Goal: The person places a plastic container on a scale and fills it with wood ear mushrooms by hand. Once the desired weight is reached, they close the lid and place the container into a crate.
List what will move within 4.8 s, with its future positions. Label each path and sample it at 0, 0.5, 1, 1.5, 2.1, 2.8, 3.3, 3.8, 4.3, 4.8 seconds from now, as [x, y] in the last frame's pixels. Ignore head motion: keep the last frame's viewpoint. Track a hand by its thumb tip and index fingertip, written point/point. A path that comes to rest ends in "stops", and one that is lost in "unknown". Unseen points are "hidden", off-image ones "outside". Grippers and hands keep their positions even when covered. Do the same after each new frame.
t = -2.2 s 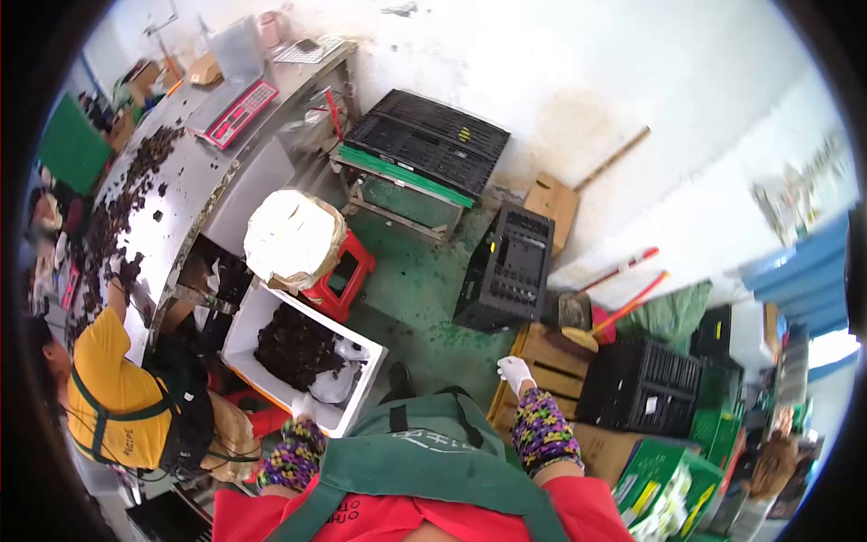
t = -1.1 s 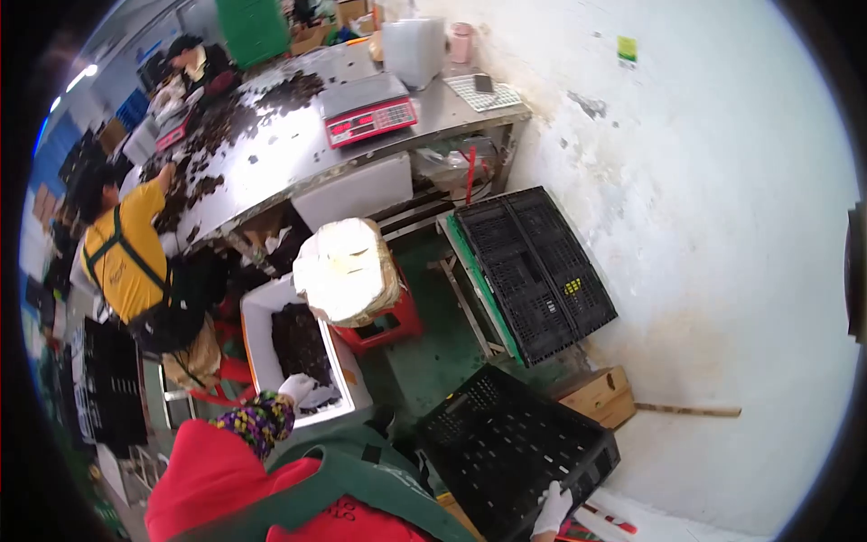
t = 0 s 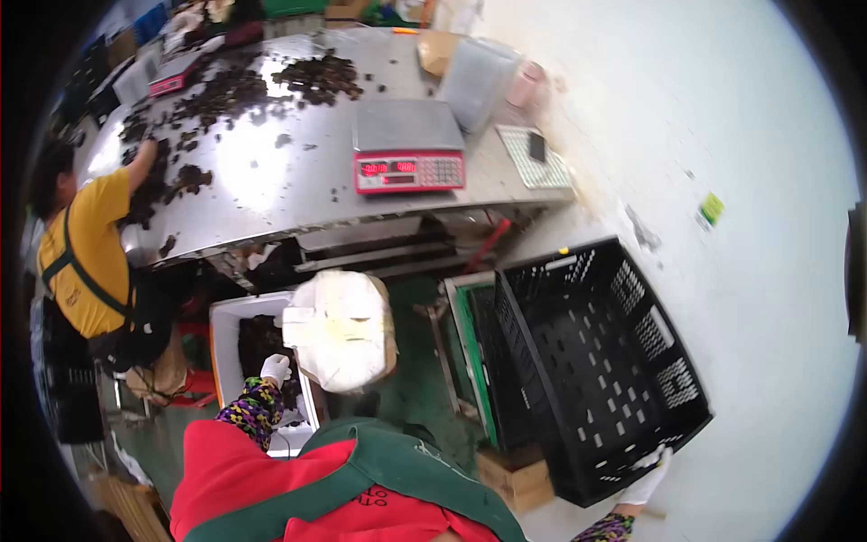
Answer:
black plastic crate: [600, 369] [571, 345] [582, 340] stops
left hand: [287, 358]/[290, 361] [310, 354]/[313, 356] [511, 295]/[515, 292] [536, 355]/[536, 341] [542, 360]/[535, 357] [540, 357]/[530, 357] [529, 366]/[523, 369] [522, 341]/[511, 352] [505, 326]/[493, 341] [499, 331]/[494, 327]
right hand: [669, 447]/[660, 447] [626, 365]/[631, 361] [475, 180]/[470, 183] [474, 211]/[473, 214] [467, 231]/[468, 232] [466, 238]/[467, 240] [457, 245]/[460, 250] [437, 264]/[438, 265] [437, 300]/[435, 298] [442, 283]/[439, 285]

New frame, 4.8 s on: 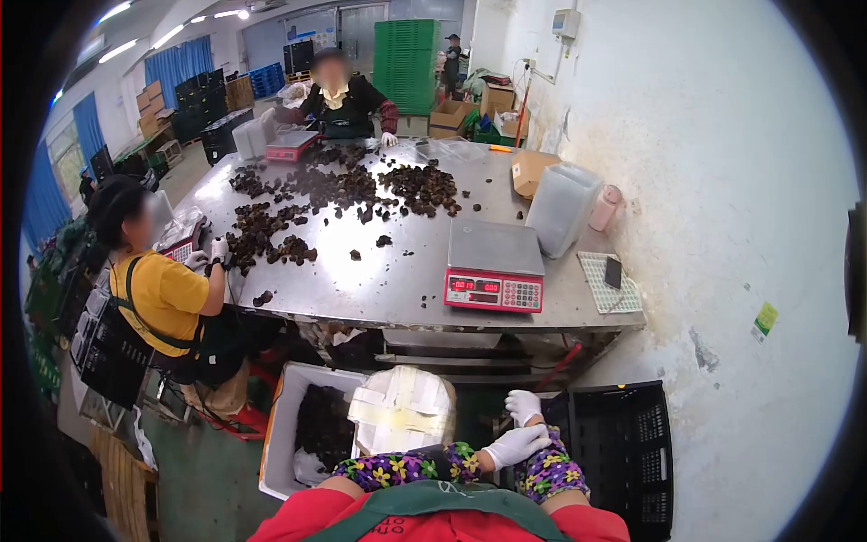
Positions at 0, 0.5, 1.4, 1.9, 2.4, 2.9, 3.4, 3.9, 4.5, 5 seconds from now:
left hand: [547, 442]/[544, 438] [532, 426]/[530, 422] [346, 429]/[348, 429] [507, 448]/[516, 434] [393, 430]/[398, 431] [309, 467]/[312, 468] [302, 445]/[304, 450] [275, 388]/[272, 395] [291, 296]/[282, 293] [327, 298]/[320, 281]
right hand: [508, 396]/[505, 398] [494, 405]/[494, 406] [542, 353]/[533, 349] [509, 329]/[502, 319] [508, 428]/[505, 424] [540, 432]/[537, 429] [553, 440]/[544, 436] [576, 431]/[564, 426] [533, 335]/[531, 330] [539, 330]/[553, 315]

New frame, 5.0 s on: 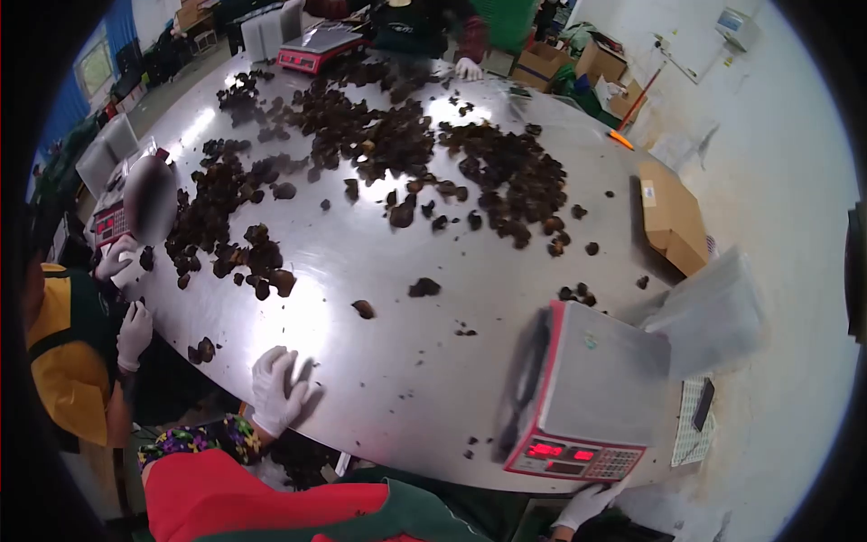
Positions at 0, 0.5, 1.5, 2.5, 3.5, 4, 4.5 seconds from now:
clear plastic clamshell container: hidden hidden [729, 325] hidden hidden [642, 376] [642, 376]
right hand: [604, 487]/[630, 477] [727, 515]/[738, 505] [749, 327]/[752, 323] unknown

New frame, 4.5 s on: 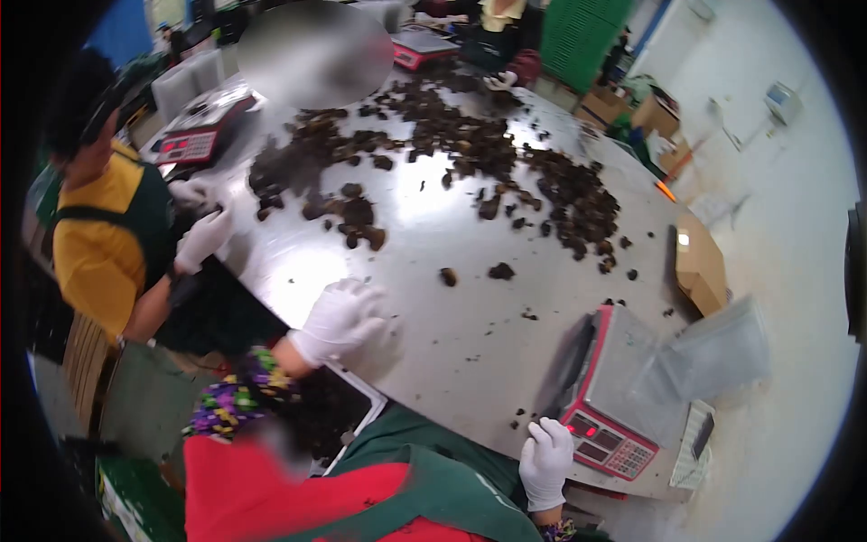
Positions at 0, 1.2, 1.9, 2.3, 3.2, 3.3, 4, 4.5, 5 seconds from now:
single wood ear mushroom: hidden hidden hidden hidden hidden hidden [437, 161] [279, 356] hidden
left hand: [376, 321]/[380, 292] [465, 296]/[463, 275] [424, 198]/[427, 174] [474, 100]/[468, 87] [451, 130]/[443, 125] [451, 131]/[444, 126] [437, 148]/[434, 154] [280, 345]/[281, 338] [338, 316]/[340, 306]
right hand: [535, 441]/[538, 426] [492, 424]/[490, 407] [487, 446]/[499, 415] [487, 415]/[500, 385] [502, 404]/[504, 386] [501, 408]/[503, 389] [499, 404]/[504, 383] stops

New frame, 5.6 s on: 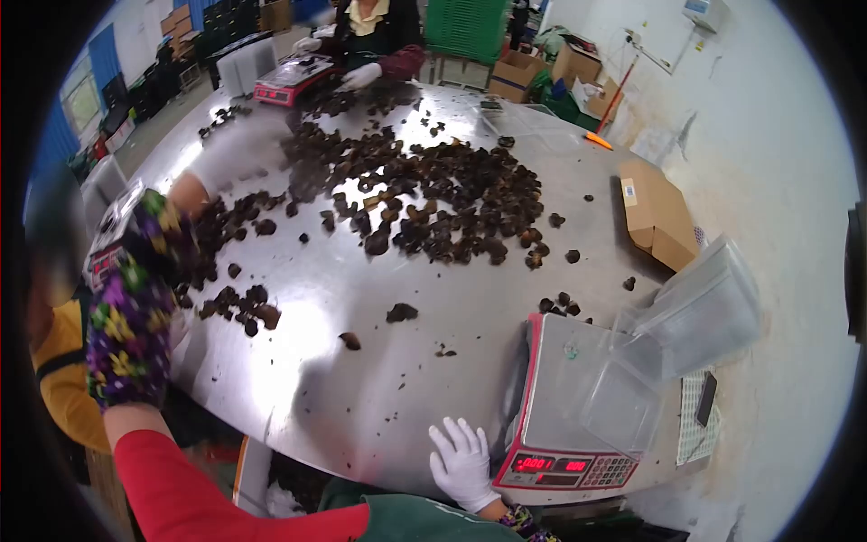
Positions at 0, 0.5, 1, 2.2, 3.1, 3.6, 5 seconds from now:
pile of wood ear mushrooms: [467, 201] [484, 206] [465, 243] [433, 295] [431, 303] [422, 266] [429, 275]
left hand: [273, 154]/[286, 129] [487, 136]/[477, 109] [474, 221]/[479, 218] [484, 276]/[491, 269] [516, 275]/[510, 273] [619, 299]/[631, 291] [429, 345]/[442, 333]
right hand: [434, 456]/[433, 430] [434, 449]/[432, 430] [439, 449]/[438, 435] [430, 451]/[431, 441] [412, 456]/[413, 439] [428, 449]/[432, 446] [442, 450]/[436, 437]

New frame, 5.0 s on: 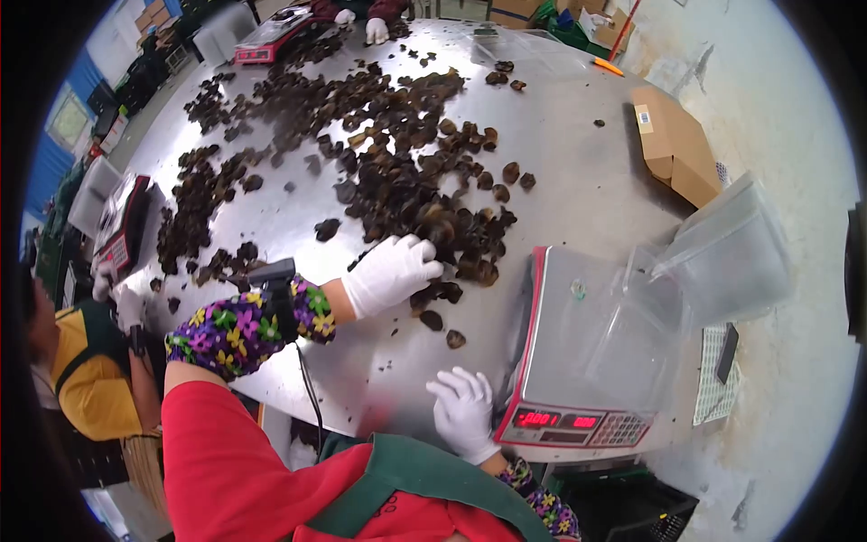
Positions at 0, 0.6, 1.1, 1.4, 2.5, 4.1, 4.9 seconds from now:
left hand: [420, 286]/[433, 272] [406, 299]/[413, 267] [464, 246]/[458, 239] [454, 254]/[446, 255] [387, 308]/[386, 293] [325, 379]/[313, 361] [326, 381]/[315, 362]
right hand: [439, 401]/[431, 387] [436, 400]/[431, 385] [440, 399]/[432, 388] [441, 400]/[434, 389] [442, 402]/[432, 392] [378, 426]/[372, 398] [386, 422]/[378, 397]

